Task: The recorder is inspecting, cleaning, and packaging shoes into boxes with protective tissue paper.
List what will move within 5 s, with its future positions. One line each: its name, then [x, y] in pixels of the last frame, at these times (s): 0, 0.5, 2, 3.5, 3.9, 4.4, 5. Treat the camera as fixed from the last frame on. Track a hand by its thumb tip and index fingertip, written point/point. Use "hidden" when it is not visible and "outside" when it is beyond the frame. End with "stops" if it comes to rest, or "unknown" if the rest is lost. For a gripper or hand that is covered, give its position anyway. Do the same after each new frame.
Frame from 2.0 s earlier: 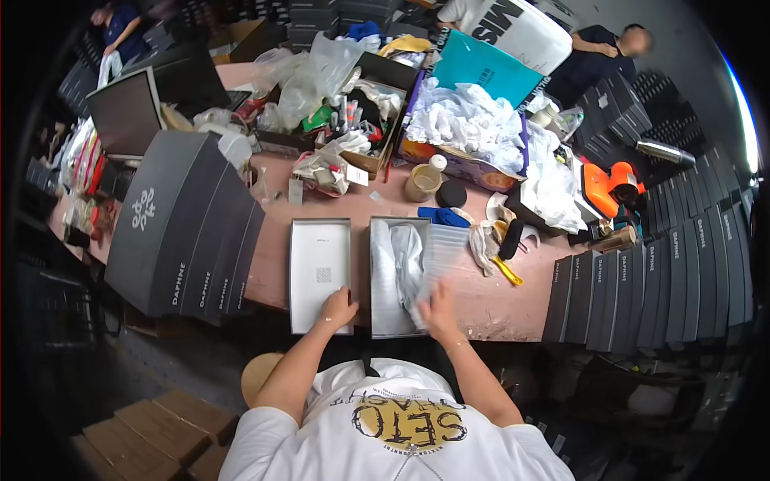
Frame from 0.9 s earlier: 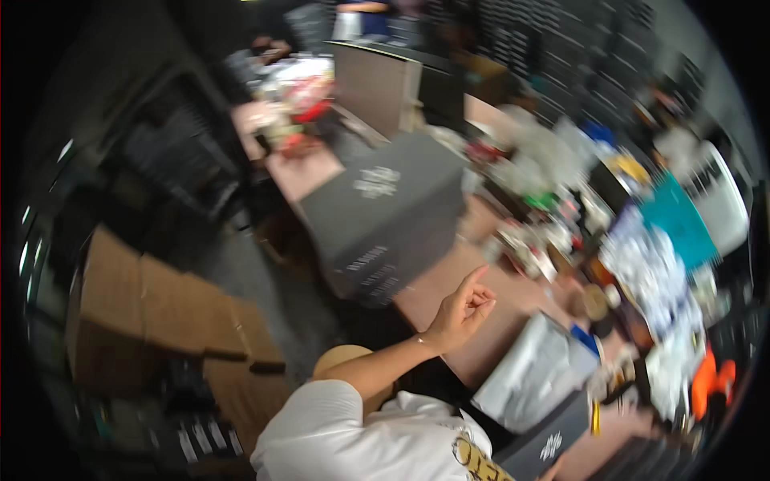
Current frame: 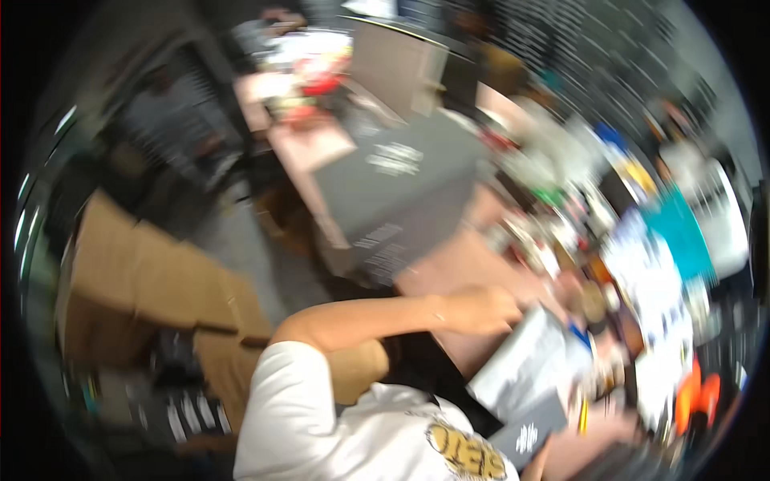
dark gray shoebox lid: [502, 429] outside [542, 360] [595, 415] stops
open shoebox base: [527, 367] [527, 367] [530, 368] [591, 358] stops
black heeled shoe: [529, 367] [522, 363] hidden [539, 352] [534, 344] [528, 338] [509, 333]
white shoe dust bag: [529, 367] [522, 364] hidden [542, 345] [535, 340] [538, 338] [485, 363]
left hand: [506, 331]/[516, 319] [521, 381]/[512, 356] [500, 360]/[495, 340] [510, 370]/[515, 366] [501, 339]/[518, 350] [492, 340]/[504, 342] [489, 358]/[505, 351]
right hand: [555, 425]/[539, 419] outside [543, 358]/[544, 364] [536, 380]/[561, 357] [529, 369]/[540, 355] [539, 371]/[544, 368] [509, 381]/[523, 370]

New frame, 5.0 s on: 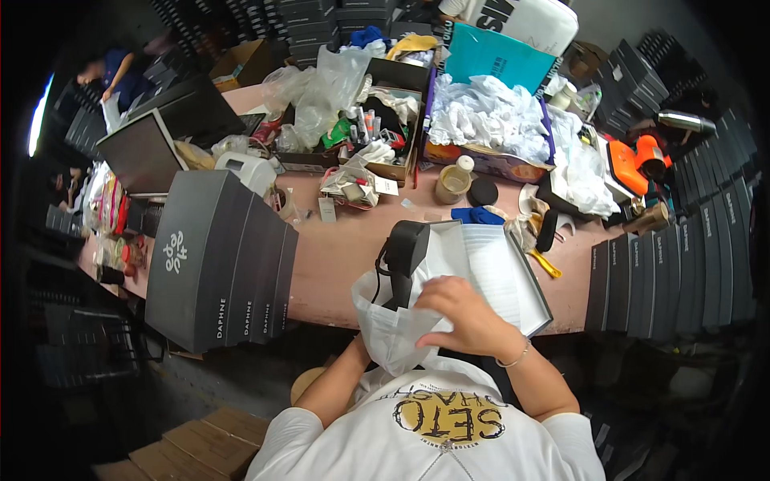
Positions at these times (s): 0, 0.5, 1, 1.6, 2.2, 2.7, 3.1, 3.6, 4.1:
black heeled shoe: [399, 277] [395, 282] [431, 290] [441, 311] [443, 336] [436, 344] [434, 321] [423, 316] [398, 330]
white shoe dust bag: [392, 327] [398, 334] [417, 324] [451, 321] [448, 336] [441, 346] [433, 319] [423, 313] [398, 330]
left hand: [407, 307]/[417, 288] [420, 333]/[435, 317] [401, 301]/[410, 281] [378, 311]/[384, 293] [434, 309]/[433, 297] [425, 337]/[420, 334] [396, 293]/[397, 294] [411, 350]/[399, 286] [373, 315]/[375, 294]
right hand: [421, 329]/[423, 310] [418, 355]/[421, 331] [490, 283]/[485, 276] [530, 318]/[531, 315] [501, 351]/[500, 348] [496, 374]/[497, 372] [482, 339]/[482, 338] [471, 302]/[469, 302] [379, 330]/[377, 303]

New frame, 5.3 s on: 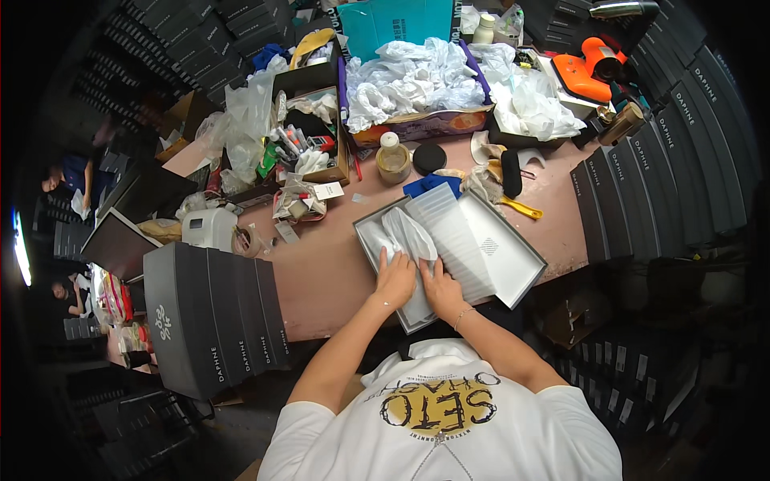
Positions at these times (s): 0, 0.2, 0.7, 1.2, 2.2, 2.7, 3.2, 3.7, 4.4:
black heeled shoe: [407, 243] [408, 241] [405, 238] [477, 233] [500, 225] stops
white shoe dust bag: [407, 243] [408, 241] [405, 238] [473, 228] [500, 225] stops
black heeled shoe: hidden hidden hidden hidden hidden [388, 272] [365, 267] [365, 277] [381, 272]
white shoe dust bag: hidden hidden hidden hidden hidden [383, 273] [365, 267] [364, 278] [382, 280]
striped white tissue paper: [450, 240] [450, 240] [450, 240] [409, 254] [411, 253] [447, 241] [453, 237] stops
left hand: [413, 282]/[411, 264] [422, 276]/[415, 260] [415, 298]/[417, 281] [434, 308]/[430, 283] [439, 342]/[444, 329] [365, 288]/[346, 275] [343, 260]/[358, 251] [310, 269]/[333, 252] [376, 279]/[383, 271]
right hand: [431, 286]/[425, 258] [434, 291]/[430, 266] [416, 269]/[413, 239] [501, 252]/[497, 221] [403, 286]/[402, 280] [414, 295]/[415, 281] [397, 300]/[384, 288] [425, 288]/[426, 286] [405, 319]/[401, 305]

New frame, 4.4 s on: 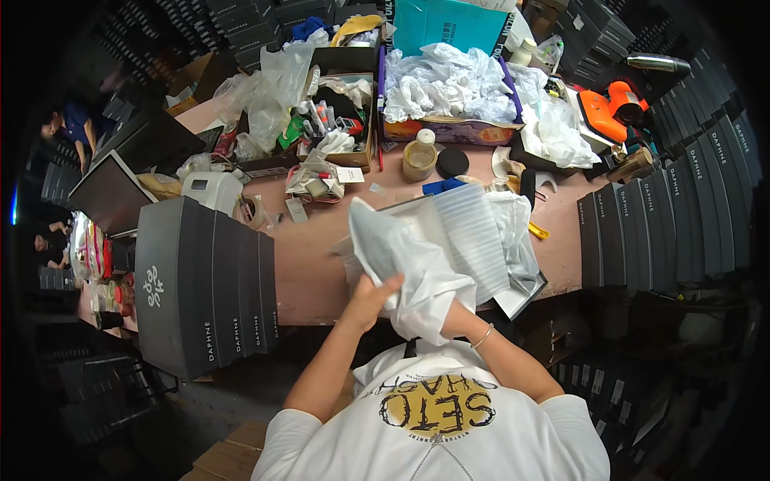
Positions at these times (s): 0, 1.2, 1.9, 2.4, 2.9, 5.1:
black heeled shoe: [397, 265] [428, 296] [451, 321] [434, 258] [430, 238] [449, 246]
white shoe dust bag: [407, 272] [350, 256] [350, 256] [350, 256] [350, 256] [318, 280]
black sponge: [528, 186] [528, 186] [528, 186] [528, 184] [483, 157] [480, 169]
left hand: [395, 271]/[399, 264] [379, 277]/[376, 270] [426, 313]/[431, 271] [434, 247]/[442, 244] [410, 223]/[433, 223] [374, 323]/[349, 291]
right hand: [414, 316]/[410, 301] [456, 292]/[423, 303] [467, 312]/[447, 328] [526, 192]/[537, 186] [484, 171]/[487, 153] [463, 290]/[442, 263]

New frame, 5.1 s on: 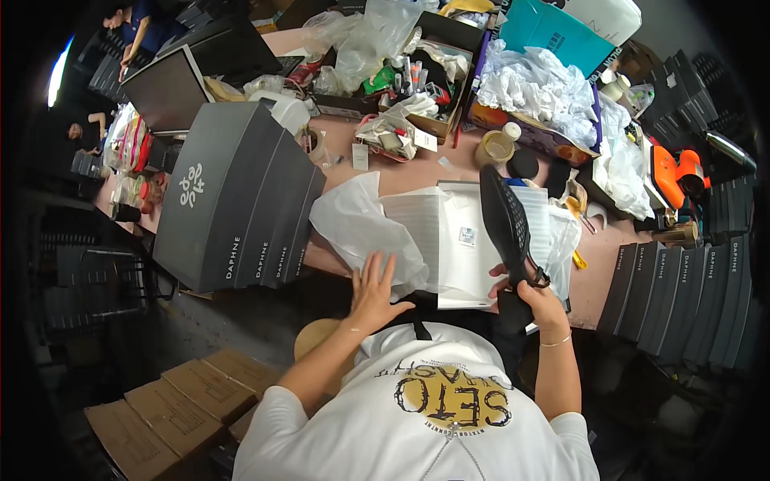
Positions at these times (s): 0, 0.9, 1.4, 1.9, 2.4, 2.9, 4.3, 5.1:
black heeled shoe: [510, 240] [449, 270] [453, 235] [411, 216] [429, 221] [434, 235] [446, 244] hidden
white shoe dust bag: [363, 231] [378, 220] [448, 228] [423, 227] [428, 221] [434, 242] [445, 244] hidden
striped white tissue paper: [463, 240] [463, 240] [463, 240] [463, 240] [463, 240] [463, 240] [476, 248] [478, 254]
left hand: [403, 291]/[392, 252] [418, 240]/[424, 224] [483, 317]/[503, 298] [379, 252]/[388, 240] [427, 293]/[410, 258] [413, 261]/[386, 224] [425, 296]/[425, 284] [462, 270]/[463, 248]
right hand: [511, 287]/[496, 255] [469, 255]/[437, 254] [468, 226]/[449, 218] [419, 282]/[417, 257] [459, 229]/[431, 222] [460, 259]/[447, 246] [446, 271]/[451, 263] [529, 288]/[539, 274]

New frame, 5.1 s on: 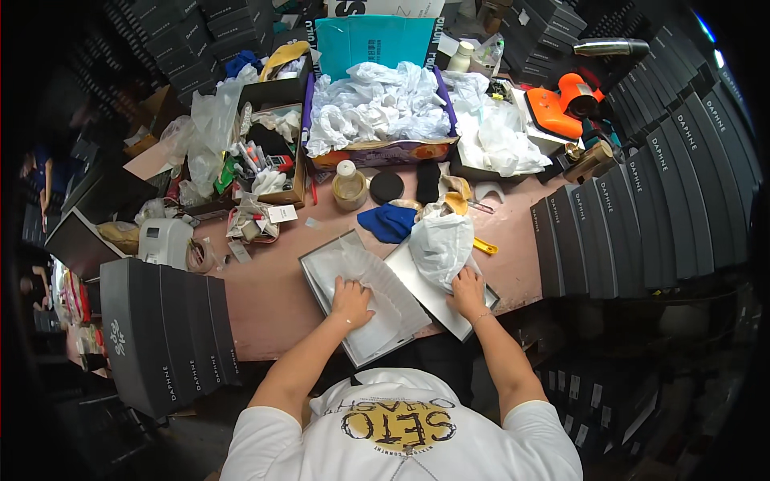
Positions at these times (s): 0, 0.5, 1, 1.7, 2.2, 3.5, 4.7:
black heeled shoe: [445, 253] [412, 286] [321, 335] [363, 270] [356, 273] [360, 273] [355, 266]
white shoe dust bag: [443, 250] [412, 286] [321, 335] [363, 270] [356, 273] [360, 273] [355, 266]
striped white tissue paper: [373, 295] [248, 369] stops
round wooden stool: [291, 432] [291, 432] [291, 432] [291, 432] [291, 432] [291, 432] [313, 445]
left hand: [373, 312]/[365, 291] [350, 309]/[334, 243] [309, 338]/[297, 319] [385, 280]/[374, 271] [382, 306]/[374, 294] [296, 383]/[301, 382] [320, 428]/[314, 429]
right hand: [450, 296]/[453, 279] [463, 318]/[452, 292] [359, 329]/[351, 320] [381, 297]/[380, 289] [379, 292]/[373, 279] [387, 291]/[373, 273] [368, 284]/[359, 262]

